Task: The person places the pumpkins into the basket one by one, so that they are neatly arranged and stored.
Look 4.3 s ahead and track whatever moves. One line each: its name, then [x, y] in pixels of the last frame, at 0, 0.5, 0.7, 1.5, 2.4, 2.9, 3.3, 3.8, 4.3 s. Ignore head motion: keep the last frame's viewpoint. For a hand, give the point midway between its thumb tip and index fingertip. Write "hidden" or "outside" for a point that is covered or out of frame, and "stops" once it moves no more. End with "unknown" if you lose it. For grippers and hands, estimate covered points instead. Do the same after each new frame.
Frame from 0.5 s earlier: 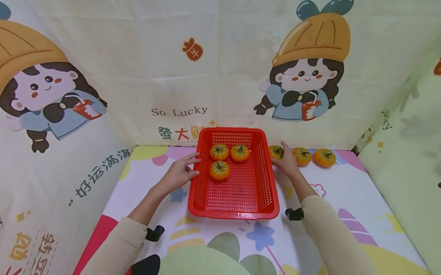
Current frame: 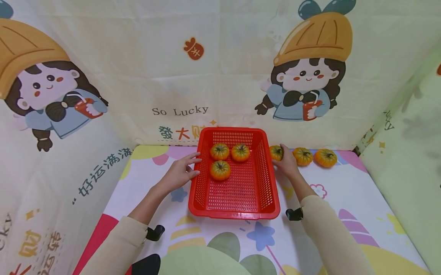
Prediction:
small orange pumpkin: [276, 154] [277, 154] [278, 153] [282, 146] [259, 156] [246, 162] [244, 166] [243, 170] [243, 171]
right hand: [278, 152] [278, 152] [279, 151] [282, 145] [257, 157] [245, 164] [242, 168] [242, 174] [241, 175]

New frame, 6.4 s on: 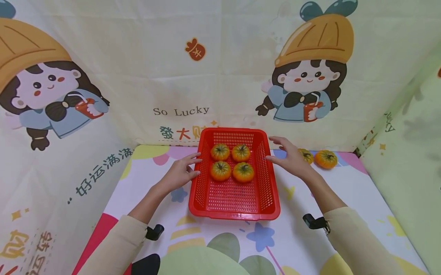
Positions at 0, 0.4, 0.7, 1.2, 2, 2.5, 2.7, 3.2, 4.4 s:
small orange pumpkin: [304, 157] [304, 157] [304, 157] [301, 157] [301, 157] [302, 158] [301, 158] [297, 158] [266, 161]
right hand: [268, 149] [290, 147] [301, 148] [305, 152] [304, 156] [303, 157] [302, 156] [297, 157] [266, 163]

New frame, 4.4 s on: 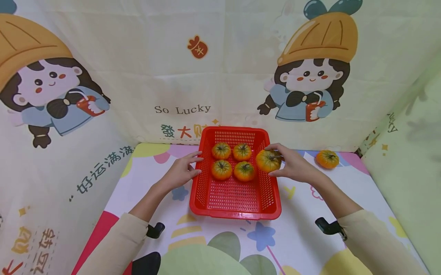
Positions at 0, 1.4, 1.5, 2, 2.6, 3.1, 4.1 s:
small orange pumpkin: [268, 160] [223, 194] [222, 196] stops
right hand: [268, 163] [220, 198] [219, 200] [216, 200] [216, 200] [218, 198] [263, 163]

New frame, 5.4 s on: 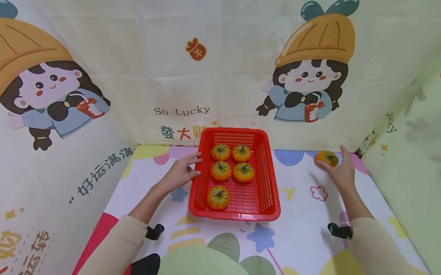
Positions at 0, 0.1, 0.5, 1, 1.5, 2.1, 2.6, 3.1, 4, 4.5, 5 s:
small orange pumpkin: [327, 160] [327, 160] [327, 160] [327, 159] [326, 159] [323, 160] [314, 160] [304, 159] [273, 161] [256, 174] [245, 185]
right hand: [334, 153] [335, 154] [333, 155] [332, 158] [331, 159] [326, 159] [314, 159] [303, 159] [272, 165] [255, 177] [243, 190]

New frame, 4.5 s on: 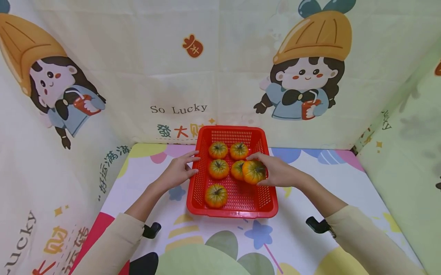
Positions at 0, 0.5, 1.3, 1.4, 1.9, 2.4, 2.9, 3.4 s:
small orange pumpkin: [254, 172] [243, 183] [241, 194] stops
right hand: [252, 174] [240, 188] [238, 199] [238, 199] [237, 201] [238, 202] [239, 196] [257, 168]

